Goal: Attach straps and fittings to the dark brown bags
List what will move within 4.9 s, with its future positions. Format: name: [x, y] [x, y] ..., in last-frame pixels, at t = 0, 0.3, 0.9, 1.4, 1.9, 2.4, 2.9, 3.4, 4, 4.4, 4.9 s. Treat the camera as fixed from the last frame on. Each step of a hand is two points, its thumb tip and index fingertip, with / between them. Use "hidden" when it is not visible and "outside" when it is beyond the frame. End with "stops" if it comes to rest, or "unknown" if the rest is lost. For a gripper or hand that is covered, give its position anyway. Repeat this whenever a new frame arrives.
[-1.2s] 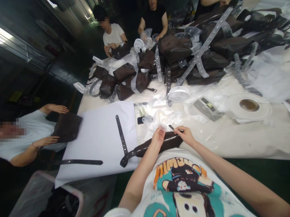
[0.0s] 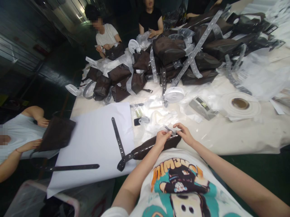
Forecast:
small clear plastic wrap: [169, 130] [173, 130] [171, 131] [171, 131] [172, 131] [172, 133] [173, 133] [173, 133] [173, 134] [171, 133] [175, 135]
piece of clear tape: hidden hidden hidden hidden hidden hidden [210, 110] [217, 112] [202, 123] [172, 130] [174, 126]
right hand: [176, 130]/[174, 128] [178, 131]/[178, 131] [175, 131]/[173, 131] [173, 134]/[173, 131] [174, 133]/[173, 132] [185, 126]/[183, 126] [210, 109]/[212, 112] [218, 112]/[217, 113] [203, 122]/[204, 126] [173, 133]/[176, 134] [175, 127]/[176, 126]

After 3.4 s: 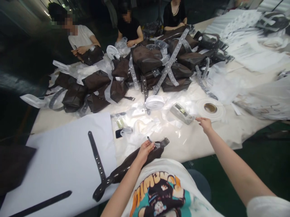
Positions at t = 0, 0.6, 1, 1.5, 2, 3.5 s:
dark brown bag with studded strap: [138, 158] [136, 163] [135, 164] [135, 165] [134, 165] [142, 158]
piece of clear tape: [195, 119] [183, 131] [155, 143] [158, 138] [155, 147] hidden
left hand: [154, 143]/[154, 142] [155, 146]/[154, 145] [155, 147]/[154, 146] [157, 149]/[156, 147] [156, 148]/[155, 146] [136, 149]/[137, 148]
right hand: [195, 118]/[195, 120] [184, 131]/[185, 134] [156, 147]/[159, 148] [158, 139]/[159, 137] [156, 150]/[155, 148] [164, 128]/[163, 125]

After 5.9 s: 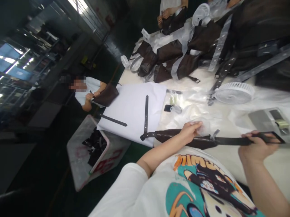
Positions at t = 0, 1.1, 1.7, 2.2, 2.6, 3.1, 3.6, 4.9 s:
dark brown bag with studded strap: [184, 139] [186, 136] [187, 135] [185, 134] [185, 134] [184, 134] [181, 134] [175, 135]
short clear plastic sleeve: [203, 127] [184, 116] [193, 118] [197, 119] [197, 116] [199, 120] [200, 119] [199, 129]
left hand: [203, 122]/[200, 125] [193, 116]/[188, 113] [200, 121]/[193, 114] [206, 125]/[199, 115] [206, 123]/[196, 110] [195, 116]/[202, 118] [208, 122]/[209, 123] [143, 130]/[143, 131]
right hand: [245, 133]/[259, 133] [198, 123]/[205, 120] [208, 127]/[206, 122] [212, 125]/[212, 119] [208, 126]/[211, 122] [209, 125]/[211, 122] [212, 123]/[214, 119] [227, 131]/[225, 131]

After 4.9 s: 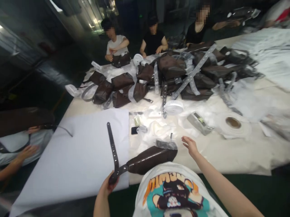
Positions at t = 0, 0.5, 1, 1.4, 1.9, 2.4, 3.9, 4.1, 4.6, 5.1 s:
dark brown bag with studded strap: [152, 158] [152, 152] [156, 148] [155, 150] [152, 154] [152, 154] [157, 162] [148, 164] [146, 173] [149, 173]
long clear plastic sleeve: hidden hidden hidden [198, 114] [159, 130] [158, 163] [130, 151] [114, 140] [128, 127] [150, 137]
left hand: [115, 171]/[115, 172] [108, 134]/[108, 130] [162, 157]/[166, 161] [159, 167]/[163, 157] [165, 162]/[164, 155] [147, 190]/[147, 191] [132, 148]/[135, 151] [106, 128]/[112, 124] [123, 129]/[128, 118] [157, 144]/[158, 143]
right hand: [185, 137]/[184, 137] [197, 130]/[198, 129] unknown

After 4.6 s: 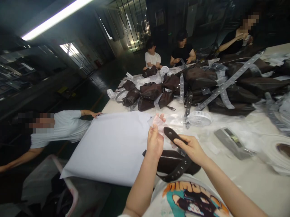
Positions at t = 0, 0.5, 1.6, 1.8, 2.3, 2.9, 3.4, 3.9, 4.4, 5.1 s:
long clear plastic sleeve: [158, 124] [174, 138] [156, 141] [157, 142] [152, 141] [159, 152] [155, 141] [150, 140] [150, 141] [159, 138]
left hand: [155, 124]/[158, 117] [180, 146]/[181, 146] [154, 140]/[164, 138] [154, 139]/[159, 138] [150, 136]/[148, 135] [159, 145]/[161, 146] [150, 136]/[151, 137] [151, 137]/[149, 138] [153, 138]/[150, 138] [162, 139]/[161, 138]
right hand: [174, 139]/[173, 145] [176, 126]/[173, 130] [168, 147]/[169, 154] [171, 142]/[170, 146] [174, 144]/[172, 149] [168, 151]/[170, 158] [171, 147]/[175, 156] [169, 151]/[174, 159] [168, 154]/[174, 162] [168, 150]/[170, 152]

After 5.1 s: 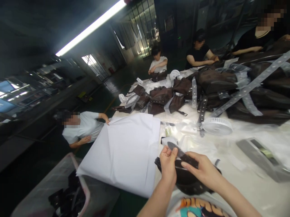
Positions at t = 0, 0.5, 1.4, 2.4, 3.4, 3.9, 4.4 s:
dark brown bag with studded strap: [186, 178] [188, 178] [190, 175] [190, 181] [184, 172] stops
long clear plastic sleeve: [171, 145] [180, 136] [178, 145] [179, 141] [176, 152] [185, 149] [180, 153]
left hand: [175, 146]/[174, 145] [193, 151]/[194, 149] [172, 138]/[179, 136] [180, 145]/[182, 140] [168, 131]/[171, 133] [181, 135]/[187, 135] [175, 135]/[180, 134]
right hand: [182, 160]/[184, 162] [189, 160]/[188, 164] [191, 167]/[190, 175] [189, 166]/[186, 174] [186, 170]/[187, 180] [189, 165]/[187, 177] [186, 171]/[186, 181]

